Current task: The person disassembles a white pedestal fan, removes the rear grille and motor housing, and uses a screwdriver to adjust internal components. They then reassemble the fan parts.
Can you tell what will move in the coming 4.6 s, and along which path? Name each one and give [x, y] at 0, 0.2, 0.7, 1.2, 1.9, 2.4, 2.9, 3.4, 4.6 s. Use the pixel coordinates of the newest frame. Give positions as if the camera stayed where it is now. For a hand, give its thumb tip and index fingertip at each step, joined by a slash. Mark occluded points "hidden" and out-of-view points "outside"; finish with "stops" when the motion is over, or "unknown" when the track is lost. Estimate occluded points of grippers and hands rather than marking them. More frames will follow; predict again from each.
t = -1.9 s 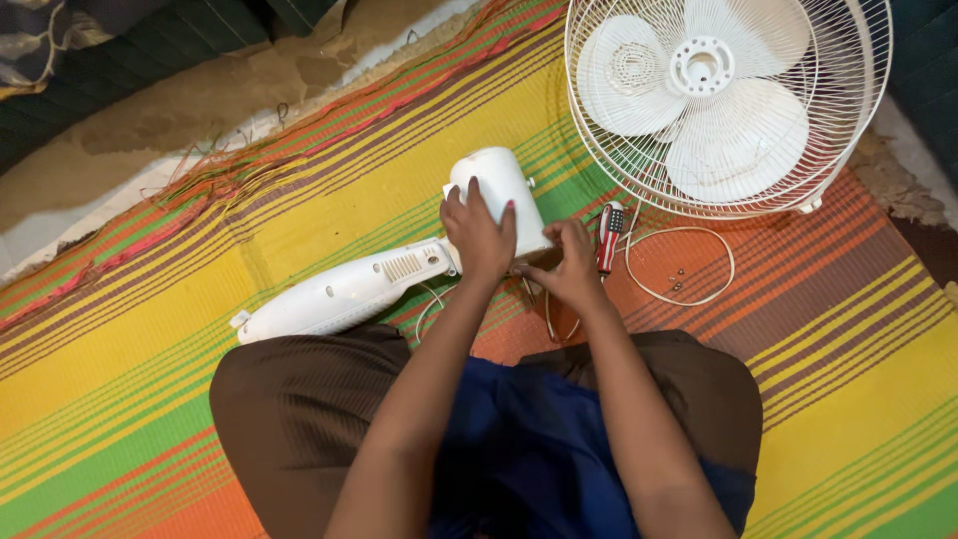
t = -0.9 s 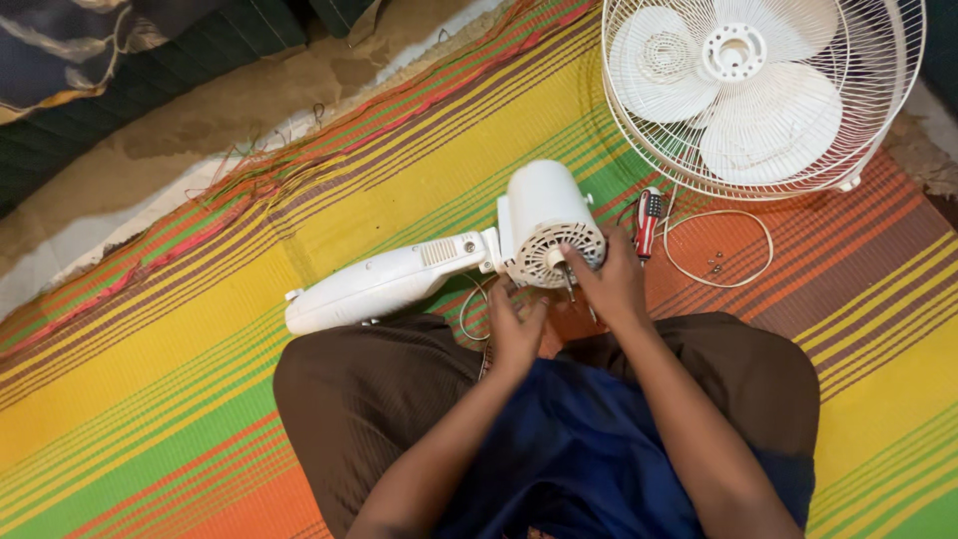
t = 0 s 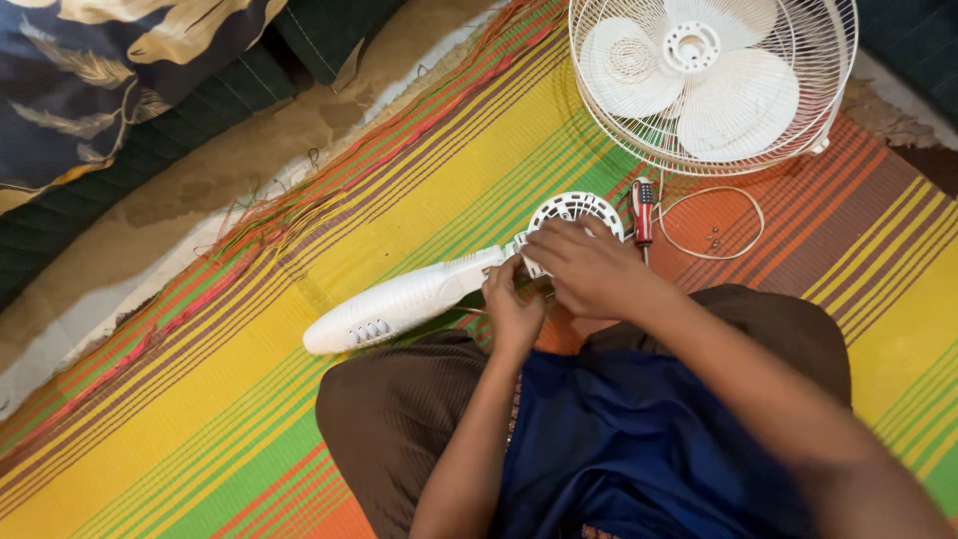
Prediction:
white fan body with motor housing and control column: [479, 269] [474, 268] [460, 274] stops
round white vented motor cover: [576, 232] [577, 225] [569, 227] [572, 232] [572, 237] [570, 250] [569, 261] stops
left hand: [535, 290]/[520, 256] [534, 291]/[514, 259] [532, 280]/[508, 237] [532, 277]/[513, 250] [533, 284]/[512, 251] [529, 288]/[512, 238] [552, 307]/[519, 241] [550, 299]/[515, 255] [554, 304]/[526, 255]
right hand: [562, 280]/[531, 246] [535, 266]/[519, 248] [536, 273]/[517, 266] [570, 268]/[514, 271] [580, 274]/[522, 273] [511, 217]/[515, 196] [504, 223]/[528, 227] [518, 243]/[532, 240] [514, 204]/[521, 205]

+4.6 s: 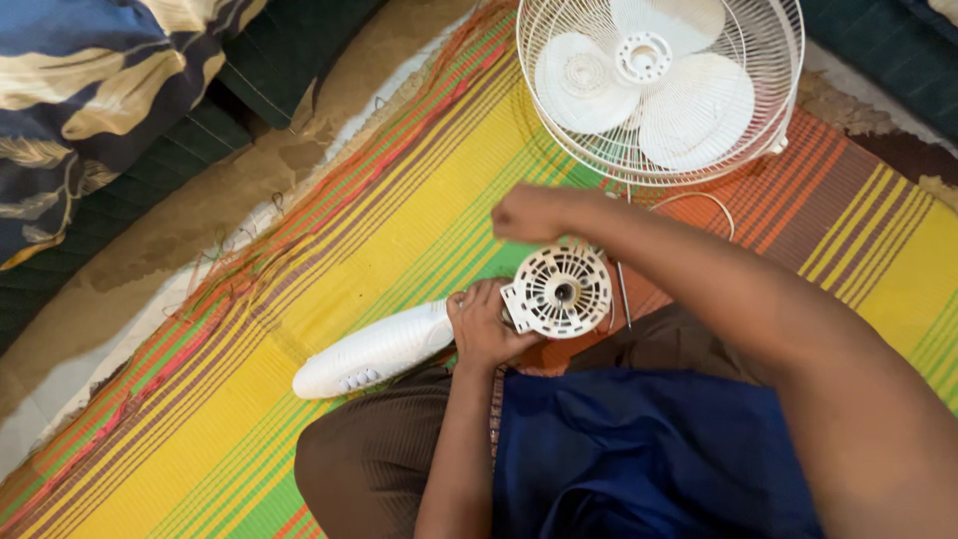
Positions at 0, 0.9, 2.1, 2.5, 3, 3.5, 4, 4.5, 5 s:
white fan body with motor housing and control column: [448, 316] [458, 309] [460, 317] [451, 316] [446, 315] [444, 320] [454, 309] [471, 310] [463, 307]
round white vented motor cover: [563, 290] [564, 271] [566, 265] [559, 261] [554, 261] [550, 262] [549, 267] [567, 279] [573, 288]
left hand: [549, 332]/[514, 284] [544, 318]/[515, 268] [534, 317]/[516, 265] [529, 310]/[504, 260] [505, 289]/[498, 269] [503, 290]/[493, 263] [537, 317]/[494, 267] [558, 298]/[509, 282] [532, 279]/[507, 272]
right hand: [496, 234]/[504, 233] [547, 327]/[547, 274] [555, 339]/[575, 322] [531, 313]/[516, 280] [509, 308]/[503, 275] [507, 313]/[501, 277] [592, 251]/[607, 223] [573, 315]/[590, 233] [575, 341]/[607, 240]

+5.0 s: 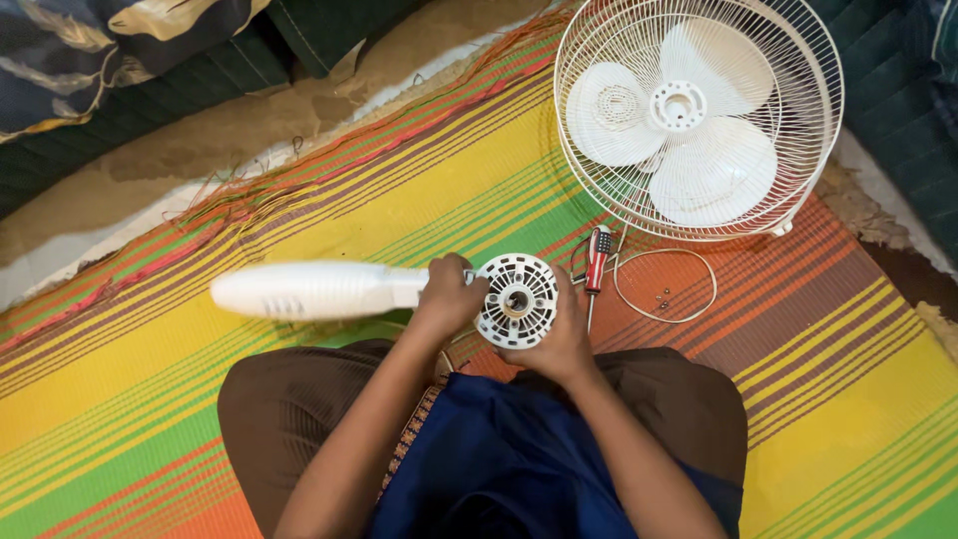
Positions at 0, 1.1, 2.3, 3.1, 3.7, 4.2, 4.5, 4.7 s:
white fan body with motor housing and control column: [407, 287] [469, 197] [592, 264] [597, 271] stops
round white vented motor cover: [515, 301] [510, 317] [560, 370] stops
left hand: [481, 281]/[464, 269] [533, 241]/[514, 224] [588, 318]/[550, 259] [589, 321]/[562, 260] stops
right hand: [499, 349]/[554, 265] [499, 336]/[518, 254] [558, 378]/[577, 356] [560, 371]/[579, 362] [549, 386]/[571, 350] [550, 376]/[575, 352] stops

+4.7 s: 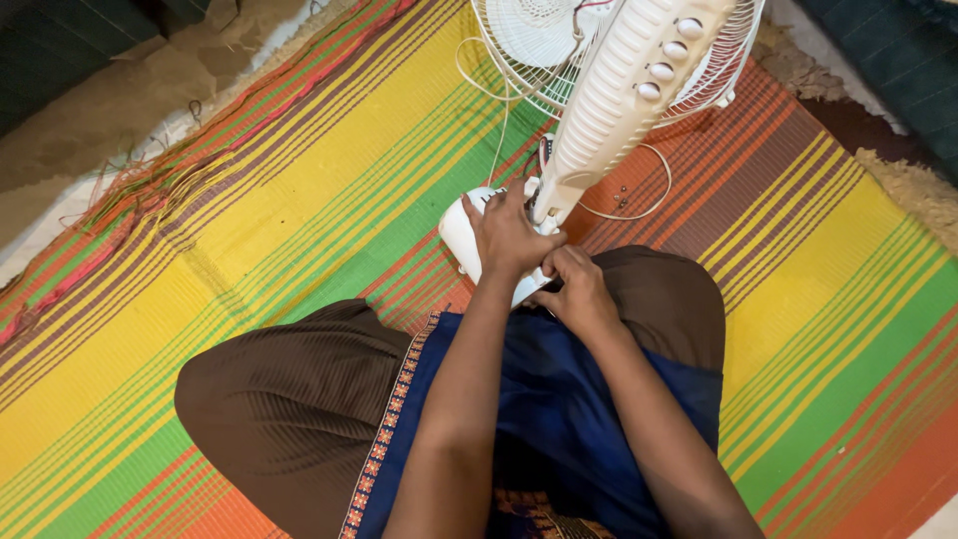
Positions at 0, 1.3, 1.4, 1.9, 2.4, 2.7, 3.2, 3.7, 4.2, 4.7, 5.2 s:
white fan body with motor housing and control column: [564, 183] [505, 162] [503, 161] [500, 149] [501, 142] [488, 135] [449, 128] [390, 179] [354, 208] [369, 226] [364, 227]
round white vented motor cover: [534, 292] [516, 289] [514, 289] [502, 286] [500, 283] [500, 274] [512, 255] [462, 294] [448, 247] [453, 241] [459, 241]
left hand: [563, 238]/[524, 178] [530, 220]/[490, 178] [527, 220]/[490, 179] [518, 207]/[485, 168] [514, 202]/[487, 167] [507, 192]/[482, 157] [492, 174]/[454, 154] [437, 219]/[413, 210] [371, 203]/[406, 187] [410, 225]/[398, 234] [480, 198]/[406, 159]
right hand: [531, 295]/[550, 272] [509, 296]/[548, 251] [506, 295]/[546, 251] [495, 286]/[529, 257] [492, 281]/[531, 259] [504, 275]/[536, 245] [533, 242]/[539, 231] [457, 289]/[501, 259] [451, 252]/[486, 217] stops

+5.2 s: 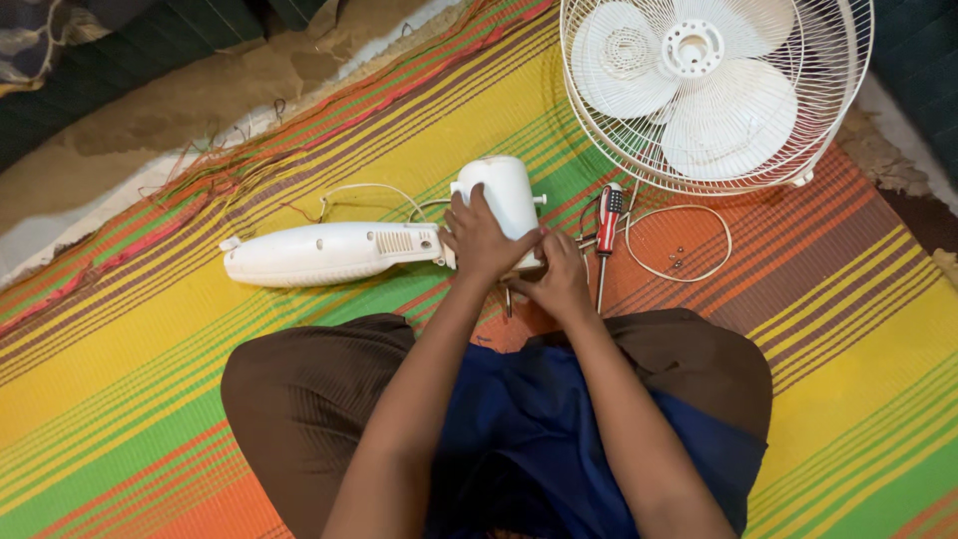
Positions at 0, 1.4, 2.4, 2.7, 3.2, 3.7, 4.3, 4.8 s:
round white vented motor cover: [512, 273] [517, 274] [510, 293] stops
left hand: [538, 234]/[473, 186] [514, 217]/[472, 190] [492, 289]/[463, 266] [491, 296]/[463, 271] [493, 301]/[466, 268] [494, 301]/[466, 274] stops
right hand: [507, 281]/[539, 253] [536, 297]/[558, 268] [539, 308]/[544, 281] [528, 312]/[548, 283] [537, 265]/[541, 216] [545, 258]/[542, 218] [529, 279]/[549, 270] [527, 303]/[514, 289]

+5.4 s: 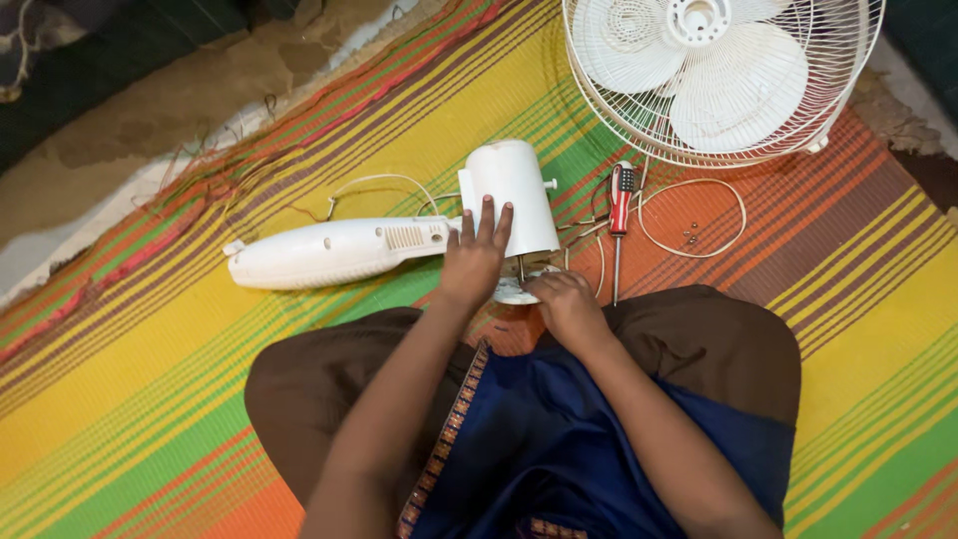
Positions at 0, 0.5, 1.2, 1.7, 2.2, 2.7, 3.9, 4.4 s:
white fan body with motor housing and control column: [431, 235] [425, 232] [428, 229] [416, 227] [404, 232] [409, 238] [423, 249] [420, 264]
round white vented motor cover: [519, 289] [508, 308] [765, 221] [762, 226] [755, 231] stops
left hand: [492, 244]/[507, 201] [485, 245]/[502, 194] [493, 251]/[493, 186] [489, 263]/[456, 185] [470, 204]/[455, 185] [479, 190]/[460, 208] [505, 272]/[473, 207] [497, 274]/[477, 224]
right hand: [539, 299]/[528, 285] [536, 321]/[523, 311] [783, 228]/[783, 214] [776, 236]/[797, 230] [640, 230]/[669, 210] [521, 227]/[533, 212] [528, 273]/[556, 190] [520, 291]/[565, 198]

